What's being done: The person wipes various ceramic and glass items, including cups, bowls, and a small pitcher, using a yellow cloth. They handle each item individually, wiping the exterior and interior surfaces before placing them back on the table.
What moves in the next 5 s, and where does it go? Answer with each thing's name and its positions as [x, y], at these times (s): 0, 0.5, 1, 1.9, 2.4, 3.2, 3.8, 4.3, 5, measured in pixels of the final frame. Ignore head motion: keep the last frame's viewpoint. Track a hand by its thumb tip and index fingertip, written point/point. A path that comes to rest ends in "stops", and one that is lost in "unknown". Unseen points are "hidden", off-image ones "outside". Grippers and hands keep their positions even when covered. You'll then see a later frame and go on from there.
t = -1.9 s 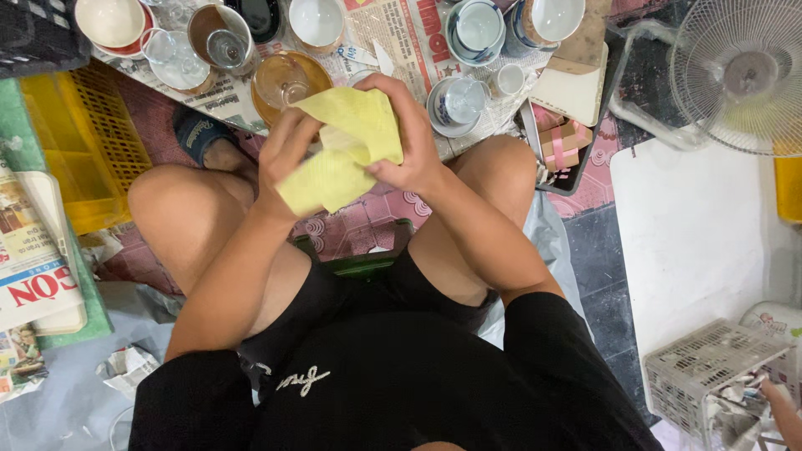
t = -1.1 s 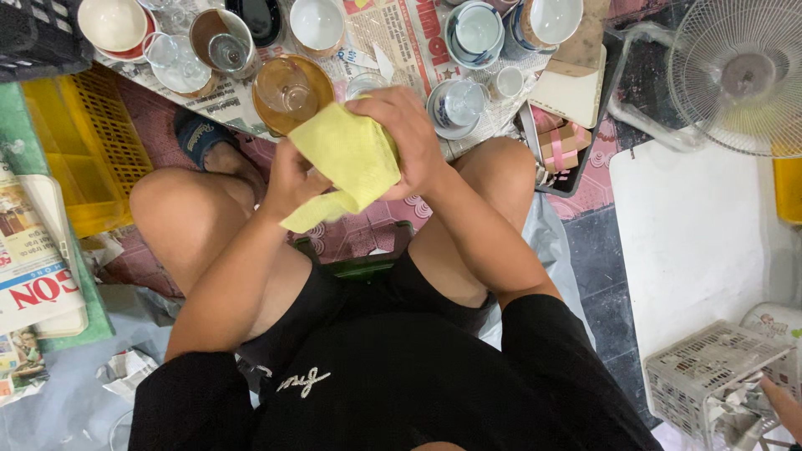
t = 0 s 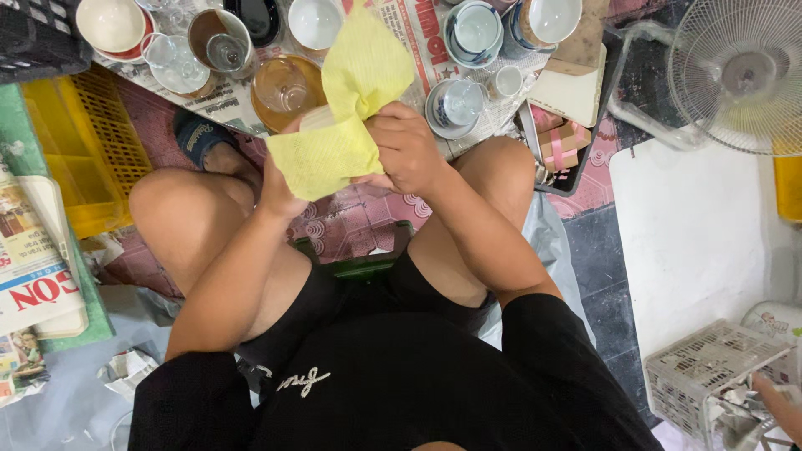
yellow cloth: [346, 118] [353, 112] [356, 111] [352, 127] [359, 113] [362, 149] [534, 62] [548, 89] [431, 162]
cream ceramic cup: [318, 121] [321, 122] [323, 122] [326, 124] [320, 133] [353, 105] [382, 81] [386, 24] [373, 25]
left hand: [336, 162]/[334, 111] [364, 170]/[336, 99] [361, 162]/[331, 94] [330, 167]/[342, 119] [354, 174]/[327, 105] [376, 194]/[368, 138] [383, 125]/[366, 31] [385, 67]/outside [360, 65]/[378, 18]
right hand: [350, 181]/[357, 147] [359, 159]/[368, 147] [363, 155]/[372, 151] [362, 174]/[373, 157] [372, 158]/[369, 146] [378, 173]/[389, 177] [608, 87]/[586, 47] [630, 100]/[598, 58] [487, 125]/[478, 145]

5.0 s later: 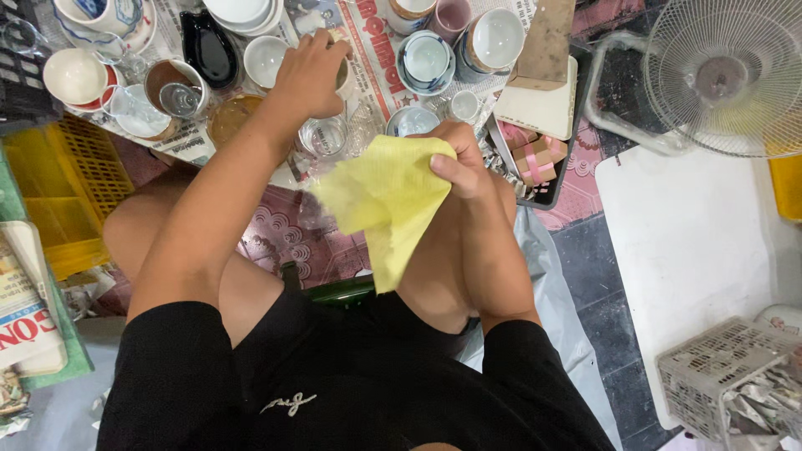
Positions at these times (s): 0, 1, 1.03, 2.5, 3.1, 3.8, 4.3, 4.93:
yellow cloth: [388, 198] [369, 168] [368, 172] [351, 130] [285, 176] [254, 173] [285, 216] [294, 211]
orange patterned bowl with white interior: [412, 5] [412, 5] [412, 5] [269, 182] [290, 224] [286, 205] [282, 191] [274, 188]
left hand: [331, 101]/[345, 55] [404, 46]/outside [404, 47]/outside [238, 198]/[279, 144] [270, 213]/[297, 168] [279, 185]/[297, 164] [253, 187]/[307, 164] [245, 203]/[304, 161]
right hand: [436, 161]/[435, 178] [416, 156]/[417, 175] [415, 157]/[417, 175] [399, 118]/[378, 103] [289, 199]/[324, 156] [310, 215]/[295, 176] [295, 249]/[280, 216] [299, 233]/[316, 208]

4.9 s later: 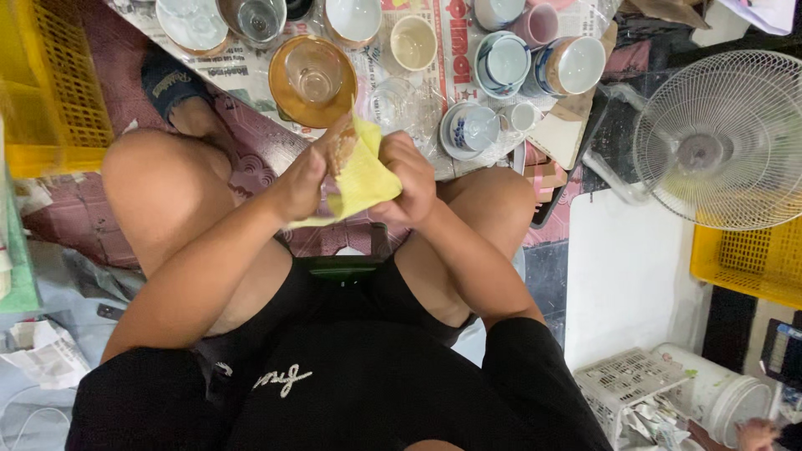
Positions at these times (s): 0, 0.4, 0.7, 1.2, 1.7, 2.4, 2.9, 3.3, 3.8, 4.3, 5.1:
yellow cloth: [361, 178] [357, 181] [364, 189] [374, 177] [371, 163] [351, 175] [347, 169] [351, 168] [363, 167] [315, 126] [428, 117]
orange patterned bowl with white interior: [338, 145] [343, 148] [348, 166] [358, 158] [355, 137] [331, 140] [331, 138] [337, 143] [343, 150] [311, 180] [346, 205]
left hand: [314, 155]/[367, 124] [336, 143]/[369, 137] [350, 182]/[370, 128] [361, 208]/[370, 116] [353, 173]/[367, 115] [345, 177]/[358, 131] [319, 147]/[350, 137] [335, 171]/[352, 127] [363, 180]/[346, 111] [262, 137]/[322, 113] [277, 172]/[372, 170]
right hand: [368, 203]/[380, 180] [382, 183]/[395, 174] [384, 198]/[400, 189] [395, 206]/[398, 190] [376, 196]/[385, 172] [367, 200]/[377, 177] [363, 190]/[378, 175] [366, 188]/[381, 177] [365, 193]/[379, 182] [377, 176]/[350, 131] [501, 118]/[474, 104]

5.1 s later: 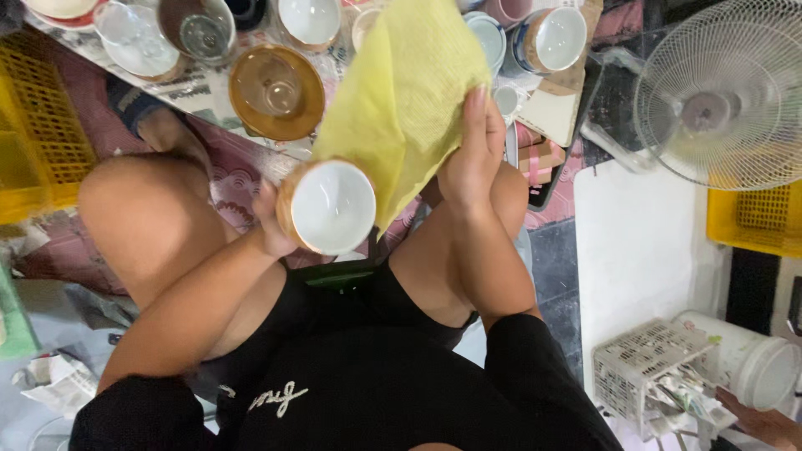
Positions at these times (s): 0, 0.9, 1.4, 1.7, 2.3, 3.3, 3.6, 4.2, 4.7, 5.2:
yellow cloth: [403, 106] [339, 129] [294, 169] [293, 155] [319, 128] [321, 110] [337, 136] [352, 174] [328, 187] [335, 173]
orange patterned bowl with white interior: [327, 207] [269, 166] [280, 152] [286, 145] [300, 127] [317, 143] [331, 145] [340, 154] [333, 146] [345, 158]
left hand: [251, 181]/[352, 168] [181, 146]/[282, 116] [276, 139]/[322, 111] [274, 130]/[320, 110] [277, 151]/[328, 111] [347, 187]/[313, 98] [346, 189]/[342, 128] [347, 190]/[339, 118] [321, 126]/[353, 153] [350, 180]/[352, 143]
right hand: [479, 100]/[451, 88] [424, 158]/[404, 149] [358, 189]/[351, 171] [325, 191]/[322, 155] [313, 202]/[322, 168] [348, 175]/[336, 162] [347, 178]/[340, 164] [348, 236]/[334, 175] [334, 246]/[327, 187] [344, 228]/[344, 188]

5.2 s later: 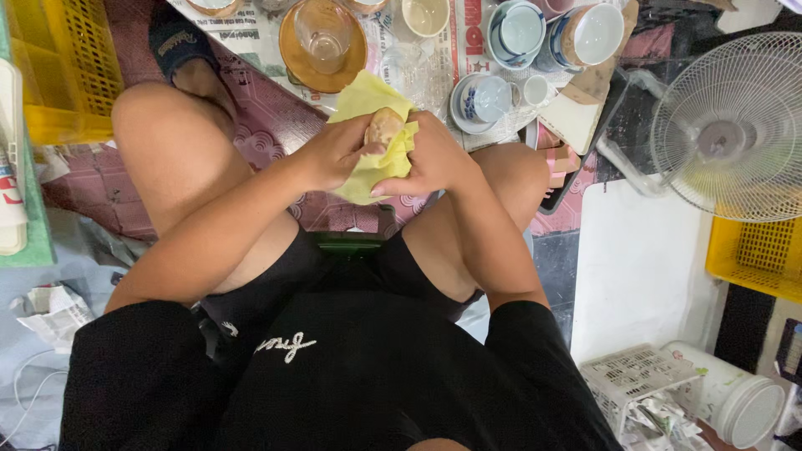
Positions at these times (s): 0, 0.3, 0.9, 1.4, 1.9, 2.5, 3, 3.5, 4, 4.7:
yellow cloth: [373, 140] [388, 149] [395, 130] [375, 145] [366, 156] [346, 121] [340, 131] [351, 105] [352, 108] [339, 126]
orange patterned bowl with white interior: [383, 129] [388, 132] [368, 95] hidden hidden hidden hidden hidden [345, 160] [346, 134]
left hand: [385, 151]/[388, 119] [396, 181]/[394, 99] [392, 144]/[380, 72] [394, 173]/[407, 113] [383, 178]/[396, 141] [367, 173]/[375, 152] [348, 135]/[371, 108] [379, 146]/[391, 99] [300, 146]/[306, 105] [322, 126]/[329, 73]
right hand: [374, 194]/[379, 157] [387, 180]/[388, 150] [464, 96]/[411, 79] [402, 154]/[441, 105] [416, 137]/[434, 121] [354, 175]/[372, 110] [385, 198]/[360, 175] [377, 158]/[384, 118] [392, 191]/[398, 179] [373, 185]/[369, 179]

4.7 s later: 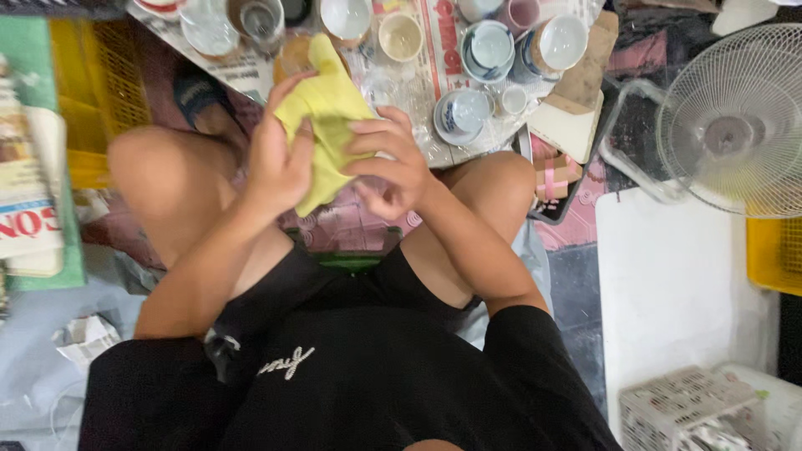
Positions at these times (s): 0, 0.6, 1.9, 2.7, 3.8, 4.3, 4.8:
yellow cloth: [323, 125] [357, 146] [359, 166] [364, 141] [320, 148] [326, 160] [321, 148]
orange patterned bowl with white interior: [332, 133] [332, 115] hidden hidden hidden hidden hidden
left hand: [310, 128]/[310, 80] [366, 167]/[357, 160] [367, 168]/[363, 135] [300, 125]/[298, 102] [362, 155]/[355, 107] [359, 155]/[358, 114] unknown
right hand: [360, 177]/[353, 169] [351, 139]/[370, 87] [376, 128]/[375, 96] [374, 118]/[380, 79] [372, 156]/[352, 127] [383, 117]/[381, 95] [396, 94]/[400, 91]

